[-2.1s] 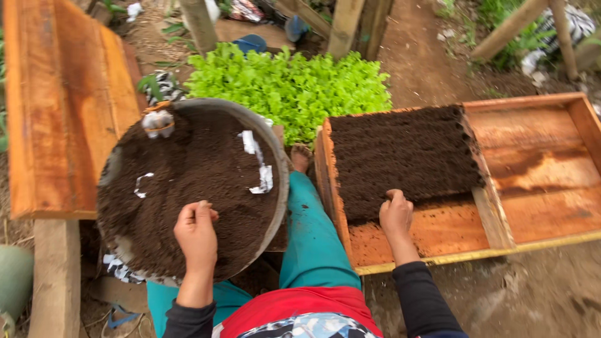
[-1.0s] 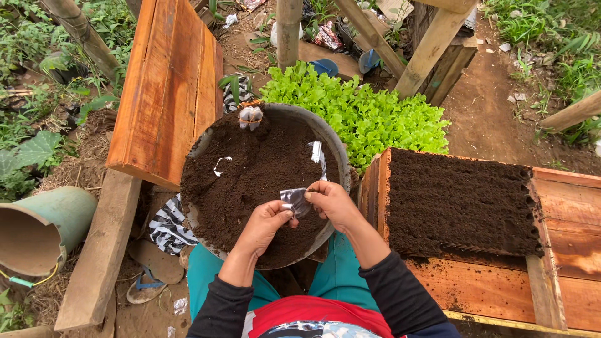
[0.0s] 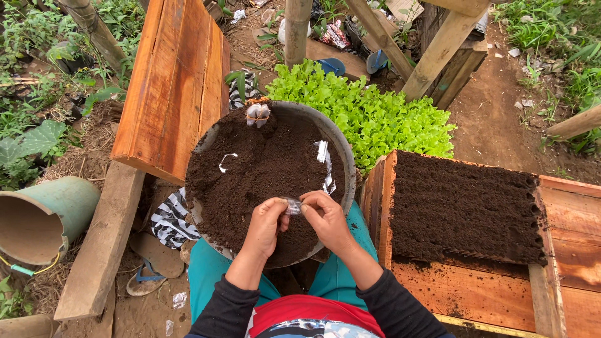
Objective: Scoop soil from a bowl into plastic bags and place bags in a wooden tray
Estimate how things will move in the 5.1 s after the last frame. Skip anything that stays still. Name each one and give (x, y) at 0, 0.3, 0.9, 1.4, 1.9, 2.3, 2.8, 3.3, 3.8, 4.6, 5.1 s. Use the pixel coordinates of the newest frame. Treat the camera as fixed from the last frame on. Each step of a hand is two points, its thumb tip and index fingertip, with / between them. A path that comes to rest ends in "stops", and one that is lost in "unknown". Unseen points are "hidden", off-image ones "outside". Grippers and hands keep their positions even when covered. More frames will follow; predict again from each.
small clear plastic bag: (293, 207) (295, 208) (243, 192) (263, 200) (279, 206) (283, 206) (271, 208) (268, 209) (273, 205) (469, 247) (445, 256)
left hand: (287, 203)/(289, 208) (291, 209)/(287, 207) (230, 192)/(229, 183) (256, 200)/(259, 192) (280, 209)/(287, 210) (281, 208)/(292, 198) (260, 186)/(272, 199) (241, 189)/(267, 198) (241, 189)/(269, 193) (267, 191)/(276, 199) (275, 195)/(279, 198)
right hand: (300, 209)/(303, 201) (305, 205)/(301, 200) (267, 211)/(266, 206) (282, 170)/(283, 156) (292, 178)/(291, 167) (301, 214)/(290, 211) (291, 219)/(292, 202) (284, 190)/(287, 177) (274, 185)/(283, 174) (468, 246)/(472, 246) (446, 256)/(445, 253)

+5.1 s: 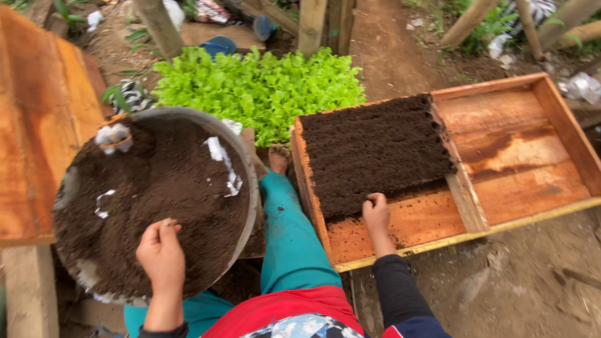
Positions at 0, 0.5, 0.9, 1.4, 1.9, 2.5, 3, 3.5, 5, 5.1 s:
small clear plastic bag: hidden hidden hidden hidden (206, 206) (191, 231) (134, 246) (158, 249) (159, 245) (162, 242)
left hand: (166, 223)/(174, 223) (153, 238)/(161, 236) (144, 242)/(154, 241) (159, 238)/(174, 238) (199, 224)/(202, 214) (182, 229)/(193, 229) (118, 250)/(116, 235) (146, 242)/(145, 227) (138, 217)/(155, 225) (143, 219)/(158, 226)
right hand: (370, 201)/(369, 198) (238, 196)/(240, 194) (229, 193)/(229, 190) (233, 186)/(235, 186) (217, 198)/(219, 199) (198, 238)/(191, 220) (160, 211)/(165, 192) (162, 198)/(164, 190) (189, 252)/(194, 225) (181, 258)/(177, 241)

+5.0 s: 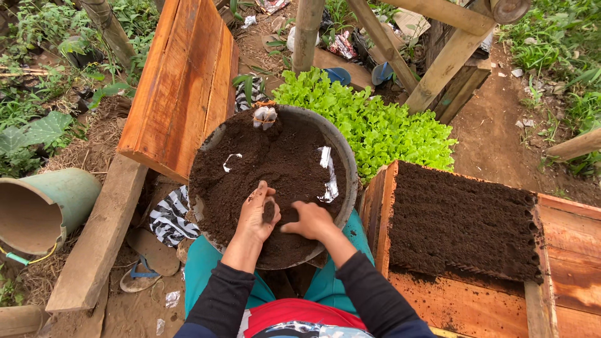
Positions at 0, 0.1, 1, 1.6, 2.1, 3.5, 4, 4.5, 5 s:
small clear plastic bag: (269, 211) (269, 210) (272, 201) (470, 261) (453, 274) hidden hidden hidden hidden
small clear plastic bag: hidden hidden hidden hidden hidden (305, 201) (291, 208) (265, 200) (242, 200)
left hand: (265, 182)/(274, 194) (266, 185)/(273, 196) (250, 190)/(269, 195) (266, 188)/(277, 200) (279, 192)/(285, 202) (304, 211)/(303, 209) (289, 203)/(297, 213) (257, 194)/(262, 189) (228, 191)/(239, 189)
right hand: (283, 229)/(291, 209) (270, 231)/(270, 216) (274, 202)/(288, 188) (467, 257)/(473, 257) (450, 269)/(450, 270) (315, 205)/(318, 208) (294, 215)/(294, 209) (254, 243)/(249, 230) (267, 199)/(266, 196)

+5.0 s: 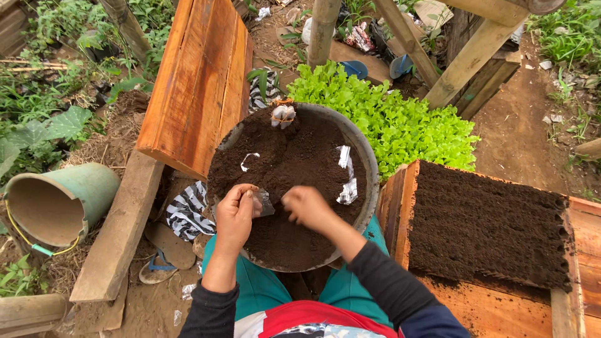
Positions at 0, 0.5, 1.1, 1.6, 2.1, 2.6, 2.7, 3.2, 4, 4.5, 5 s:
small clear plastic bag: (262, 202) (271, 202) (294, 209) (300, 208) (291, 214) (289, 211) (291, 215) (293, 210) (503, 284) (487, 265) hidden
left hand: (248, 193)/(259, 191) (256, 192)/(265, 189) (297, 214)/(306, 208) (301, 211)/(310, 205) (281, 189)/(295, 203) (264, 189)/(287, 199) (262, 194)/(288, 202) (269, 190)/(291, 195) (298, 196)/(302, 207) (301, 202)/(304, 207) (287, 209)/(292, 217)
right hand: (285, 200)/(284, 197) (280, 217)/(283, 208) (309, 176)/(310, 160) (321, 219)/(311, 215) (313, 226)/(316, 211) (306, 193)/(310, 178) (306, 182)/(313, 170) (300, 204)/(313, 190) (502, 282)/(505, 282) (485, 264)/(484, 261) (348, 197)/(349, 197)

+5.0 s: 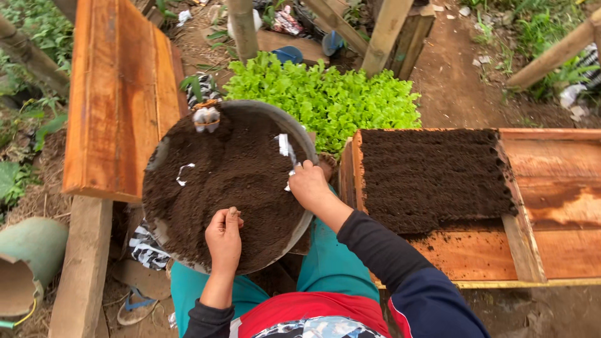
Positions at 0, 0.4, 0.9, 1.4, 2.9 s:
small clear plastic bag: hidden (276, 178) (268, 207) (260, 211) (228, 196)
left hand: (231, 210)/(240, 216) (254, 201)/(257, 197) (267, 207)/(270, 212) (263, 212)/(257, 201) (220, 191)/(235, 199)
right hand: (296, 182)/(296, 181) (292, 176)/(291, 178) (286, 198)/(285, 188) (272, 211)/(269, 208) (237, 203)/(235, 194)

